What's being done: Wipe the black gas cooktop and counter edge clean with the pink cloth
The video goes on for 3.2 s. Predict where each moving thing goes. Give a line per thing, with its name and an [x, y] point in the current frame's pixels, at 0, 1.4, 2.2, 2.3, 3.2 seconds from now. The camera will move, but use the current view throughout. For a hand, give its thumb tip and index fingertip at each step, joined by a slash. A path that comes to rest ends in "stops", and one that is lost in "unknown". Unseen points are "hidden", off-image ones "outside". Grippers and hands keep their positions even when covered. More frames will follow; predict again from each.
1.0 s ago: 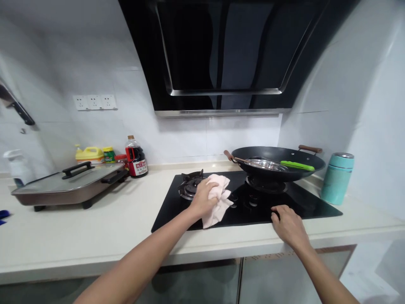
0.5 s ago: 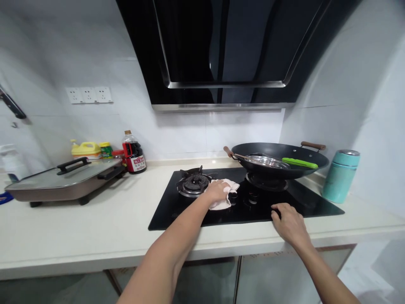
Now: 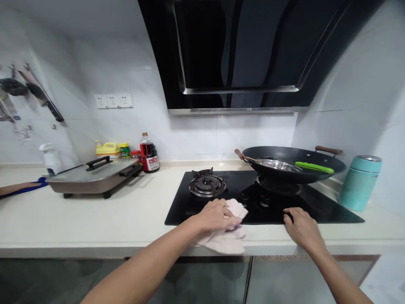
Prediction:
pink cloth: [227, 229] [171, 208] [150, 251] [171, 251] [186, 218]
left hand: [239, 222]/[236, 219] [171, 201]/[173, 198] [153, 240]/[159, 229] [171, 246]/[176, 233] [186, 213]/[187, 206]

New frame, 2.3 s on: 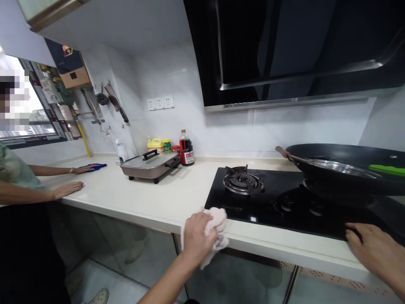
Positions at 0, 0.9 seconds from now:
pink cloth: [210, 234] [223, 208]
left hand: [210, 229]/[214, 220] [223, 203]/[224, 197]

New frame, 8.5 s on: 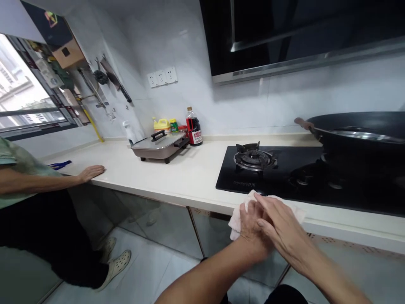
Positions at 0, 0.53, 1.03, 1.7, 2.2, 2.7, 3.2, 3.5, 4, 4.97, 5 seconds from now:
pink cloth: [256, 216] [252, 209] [345, 222] outside outside [379, 193] [373, 197] [310, 197] [297, 201] [369, 197] [369, 198]
right hand: [260, 222]/[254, 197] [227, 211]/[229, 199] [339, 233]/[328, 218] outside outside [360, 183]/[354, 177] [350, 188]/[354, 187] [294, 191]/[296, 189] [291, 200]/[283, 195] [353, 170]/[362, 174] [352, 169]/[359, 175]

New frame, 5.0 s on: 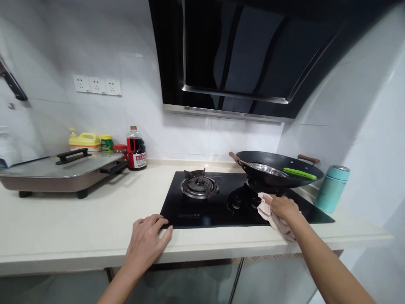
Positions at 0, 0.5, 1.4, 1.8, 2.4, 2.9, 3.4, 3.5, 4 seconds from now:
pink cloth: [275, 216] [258, 197] [245, 191] [246, 195] [248, 207] [249, 217] [283, 226] [292, 220] [265, 203]
right hand: [265, 195]/[268, 198] [241, 188]/[244, 194] [245, 206]/[247, 214] [246, 215]/[249, 223] unknown

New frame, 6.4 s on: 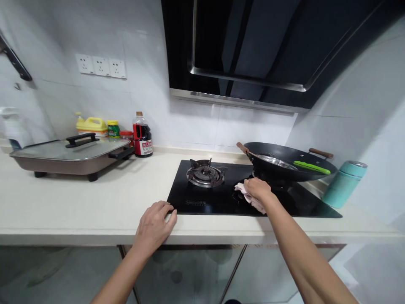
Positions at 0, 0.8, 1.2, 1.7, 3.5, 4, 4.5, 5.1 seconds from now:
pink cloth: hidden [294, 213] [291, 208] [288, 202] [272, 219] [313, 230] [301, 246] [219, 271]

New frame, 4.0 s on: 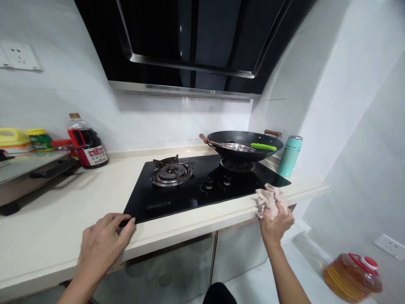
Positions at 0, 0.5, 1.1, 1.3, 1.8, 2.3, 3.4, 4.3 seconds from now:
pink cloth: [270, 202] [262, 219] [189, 271] [222, 223] [243, 202] [211, 210] [194, 204] [195, 202]
left hand: [131, 221]/[129, 221] [134, 222]/[131, 220] [131, 224]/[131, 224] [131, 224]/[131, 224] [131, 225]/[131, 224] [133, 224]/[133, 223] [198, 198]/[202, 193] [203, 207]/[203, 196]
right hand: [267, 208]/[276, 201] [259, 209]/[264, 209] [194, 253]/[205, 236] [225, 218]/[231, 207] [263, 192]/[264, 184] [199, 205]/[204, 196] [246, 191]/[248, 187] [246, 192]/[248, 188]

